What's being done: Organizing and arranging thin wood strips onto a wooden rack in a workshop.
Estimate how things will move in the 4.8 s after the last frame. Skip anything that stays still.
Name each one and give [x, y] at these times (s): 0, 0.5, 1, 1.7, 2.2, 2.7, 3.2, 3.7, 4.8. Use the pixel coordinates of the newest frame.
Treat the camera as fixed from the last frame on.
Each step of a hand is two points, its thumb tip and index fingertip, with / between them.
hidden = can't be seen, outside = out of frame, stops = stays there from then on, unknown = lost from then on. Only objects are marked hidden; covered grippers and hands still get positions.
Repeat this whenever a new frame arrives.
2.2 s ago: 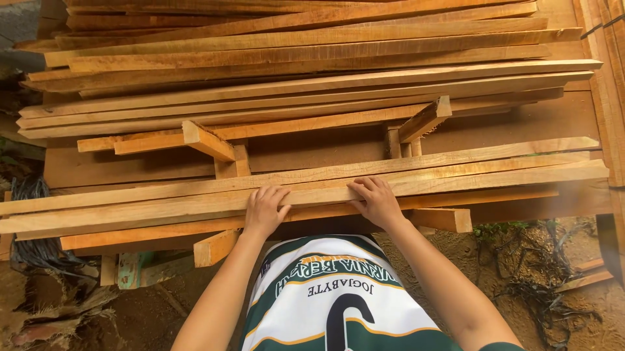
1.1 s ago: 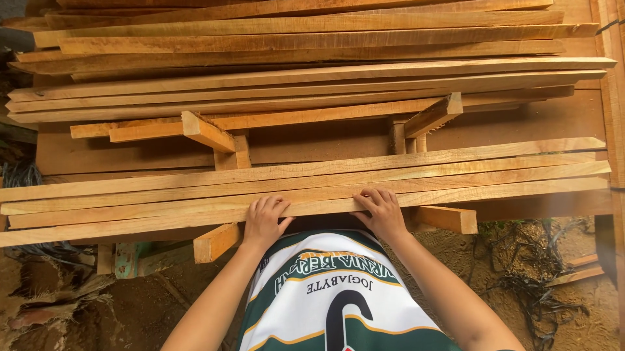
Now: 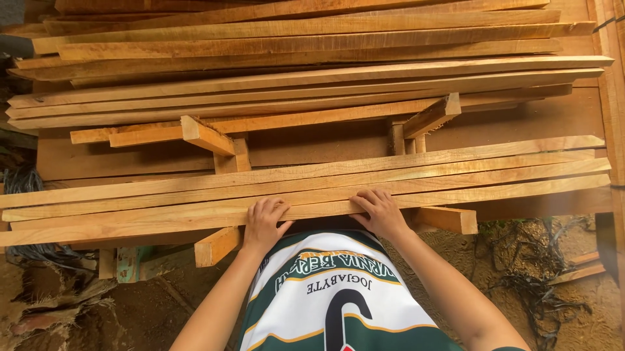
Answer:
long pale wood strip: [311, 73] [311, 73] [311, 73] [325, 56] [326, 77] [324, 42] [325, 123] [317, 188] [315, 202]
left hand: [290, 222]/[288, 207] [296, 225]/[292, 207] [311, 218]/[301, 206] [306, 98]/[292, 77] [285, 107]/[282, 91] [289, 88]/[280, 65] [294, 151]/[285, 130] [297, 202]/[295, 185] [291, 211]/[289, 193]
right hand: [352, 214]/[351, 198] [342, 212]/[346, 192] [319, 180]/[328, 162] [348, 91]/[361, 65] [365, 103]/[364, 82] [376, 79]/[386, 39] [359, 143]/[361, 117] [355, 194]/[354, 175] [349, 208]/[349, 190]

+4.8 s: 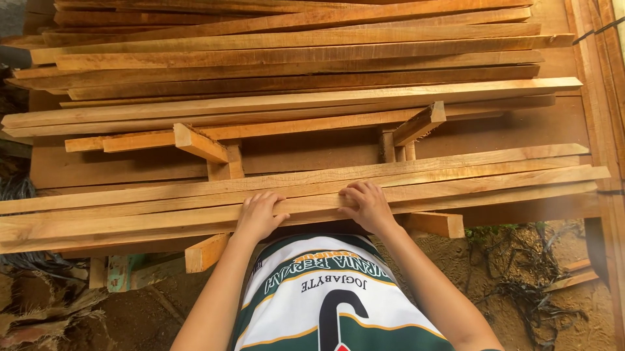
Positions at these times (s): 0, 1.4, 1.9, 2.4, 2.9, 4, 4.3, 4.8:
long pale wood strip: [307, 205] [305, 187] [307, 193] [309, 198] [309, 204] [307, 203] [308, 202] [308, 198]
left hand: [285, 215]/[282, 199] [277, 204]/[274, 191] [291, 205]/[284, 189] [299, 208]/[288, 195] [307, 234]/[290, 196] [295, 228]/[295, 205] [295, 228]/[293, 214] [291, 226]/[290, 209]
right hand: [340, 212]/[341, 194] [339, 200]/[339, 183] [326, 200]/[330, 185] [327, 204]/[331, 190] [327, 209]/[331, 195] [322, 221]/[327, 201] [329, 223]/[328, 209] [334, 220]/[334, 203]

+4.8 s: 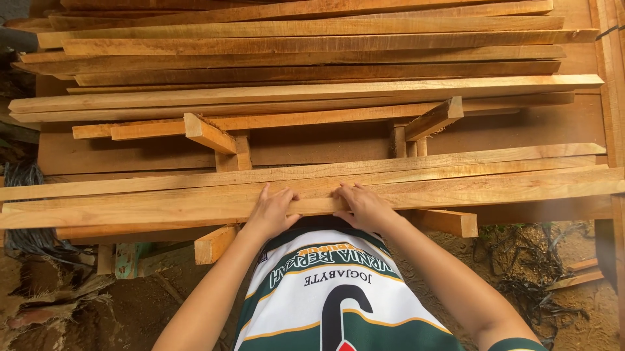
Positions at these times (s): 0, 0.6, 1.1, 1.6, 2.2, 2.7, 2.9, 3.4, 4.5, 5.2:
long pale wood strip: [311, 205] [312, 170] [305, 172] stops
long pale wood strip: [314, 189] [314, 189] [310, 193] [310, 210] [313, 207] [317, 203] [315, 204] stops
left hand: [295, 217]/[295, 201] [295, 182]/[294, 167] [285, 206]/[280, 187] [287, 221]/[284, 204] [286, 218]/[285, 201] [286, 216]/[285, 200] [286, 216]/[285, 199] [288, 209]/[282, 203] [285, 220]/[281, 201] [294, 215]/[289, 200]
right hand: [339, 214]/[340, 196] [334, 180]/[334, 164] [339, 200]/[338, 183] [342, 218]/[342, 199] [345, 214]/[344, 196] [345, 211]/[344, 194] [344, 211]/[343, 195] [345, 203]/[346, 199] [342, 215]/[343, 198] [338, 213]/[338, 197]

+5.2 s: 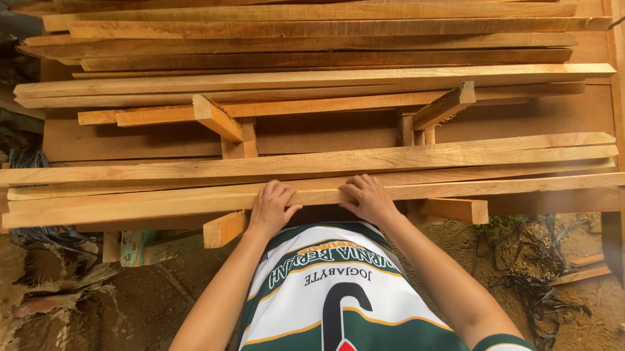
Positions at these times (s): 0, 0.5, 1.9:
left hand: [299, 207]/[294, 192] [294, 212]/[293, 194] [304, 198]/[295, 178]
right hand: [343, 205]/[343, 189] [343, 205]/[340, 190] [338, 190]/[340, 174]

